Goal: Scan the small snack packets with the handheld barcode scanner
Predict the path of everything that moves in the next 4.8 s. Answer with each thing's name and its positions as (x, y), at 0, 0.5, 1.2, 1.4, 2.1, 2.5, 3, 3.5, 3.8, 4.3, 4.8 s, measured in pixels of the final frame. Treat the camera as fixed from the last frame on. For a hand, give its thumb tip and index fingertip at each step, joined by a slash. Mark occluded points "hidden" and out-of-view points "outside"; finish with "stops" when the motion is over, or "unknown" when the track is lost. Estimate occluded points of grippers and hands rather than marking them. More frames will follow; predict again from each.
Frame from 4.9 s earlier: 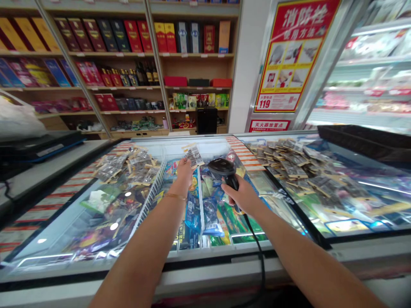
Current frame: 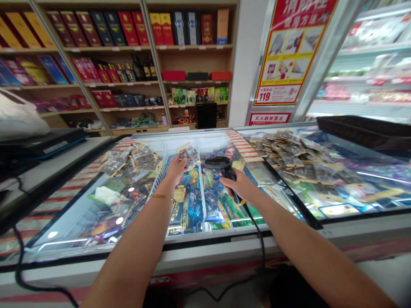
black handheld barcode scanner: (223, 169) (269, 154) outside outside (346, 153) (250, 149) (237, 162) (236, 162) (237, 162) (236, 163) (223, 169)
small clear snack packet with tan edges: (189, 157) (201, 152) (315, 161) (318, 162) hidden hidden hidden hidden hidden hidden hidden
small clear snack packet with tan edges: hidden hidden hidden hidden hidden hidden (147, 157) (147, 161) (179, 163) (188, 156) (188, 156)
left hand: (188, 159)/(187, 159) (201, 153)/(197, 151) (319, 164)/(313, 159) (315, 170)/(315, 162) (262, 165)/(260, 155) (175, 162)/(166, 158) (160, 164)/(148, 164) (164, 172)/(148, 168) (178, 168)/(178, 152) (189, 164)/(186, 162) (188, 162)/(184, 161)
right hand: (219, 180)/(222, 178) (261, 160)/(266, 161) (396, 162)/(400, 166) (388, 165)/(390, 168) (329, 157)/(334, 159) (240, 154)/(246, 155) (228, 166)/(233, 167) (228, 168)/(232, 167) (229, 167)/(233, 166) (228, 168)/(232, 168) (218, 180)/(223, 179)

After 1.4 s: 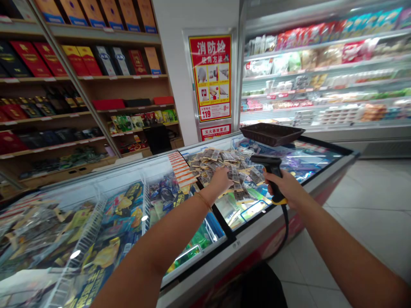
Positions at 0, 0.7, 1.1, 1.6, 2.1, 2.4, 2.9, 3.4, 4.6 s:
black handheld barcode scanner: (271, 169) (233, 172) (163, 186) (158, 200) (157, 201) (157, 201) (156, 203) (138, 217) (213, 177)
small clear snack packet with tan edges: hidden hidden hidden (47, 227) (47, 232) (93, 222) (110, 206) (110, 206) (164, 181)
left hand: (233, 183)/(233, 175) (192, 190)/(191, 180) (94, 218)/(83, 216) (70, 228)/(53, 234) (78, 237)/(54, 239) (91, 230)/(91, 207) (113, 215)/(111, 212) (111, 213)/(107, 213) (163, 181)/(159, 184)
right hand: (259, 174)/(265, 173) (222, 179)/(230, 177) (153, 195)/(163, 192) (147, 210)/(157, 206) (148, 211)/(157, 206) (147, 211)/(156, 206) (146, 213)/(155, 208) (130, 234)/(142, 227) (203, 185)/(211, 182)

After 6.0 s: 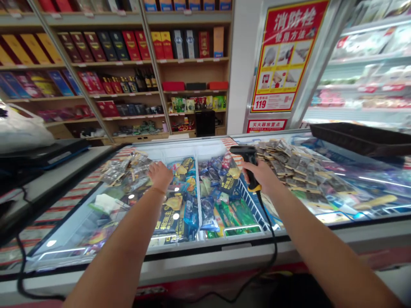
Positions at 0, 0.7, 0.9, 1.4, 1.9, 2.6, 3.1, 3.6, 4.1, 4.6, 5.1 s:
black handheld barcode scanner: (247, 158) (223, 176) (220, 177) (211, 180) (212, 181) (251, 165) (338, 170) (301, 167) (218, 171) (219, 177) (222, 175)
small clear snack packet with tan edges: hidden hidden (170, 175) (181, 167) (181, 167) (204, 171) hidden hidden hidden hidden hidden
small clear snack packet with tan edges: hidden hidden hidden hidden hidden hidden hidden hidden hidden (169, 175) (176, 167)
right hand: (238, 163)/(244, 164) (218, 182)/(222, 182) (216, 184)/(220, 184) (209, 193)/(213, 189) (209, 194)/(212, 190) (243, 169)/(249, 170) (323, 175)/(330, 176) (289, 170)/(293, 170) (212, 179)/(218, 178) (214, 185)/(219, 184) (217, 183)/(220, 181)

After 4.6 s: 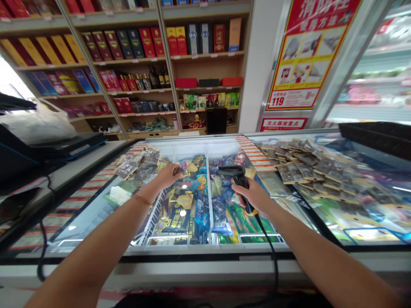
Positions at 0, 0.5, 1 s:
small clear snack packet with tan edges: (180, 171) (188, 164) (198, 158)
left hand: (181, 174)/(179, 166) (194, 171)/(182, 158) (198, 163)/(194, 165)

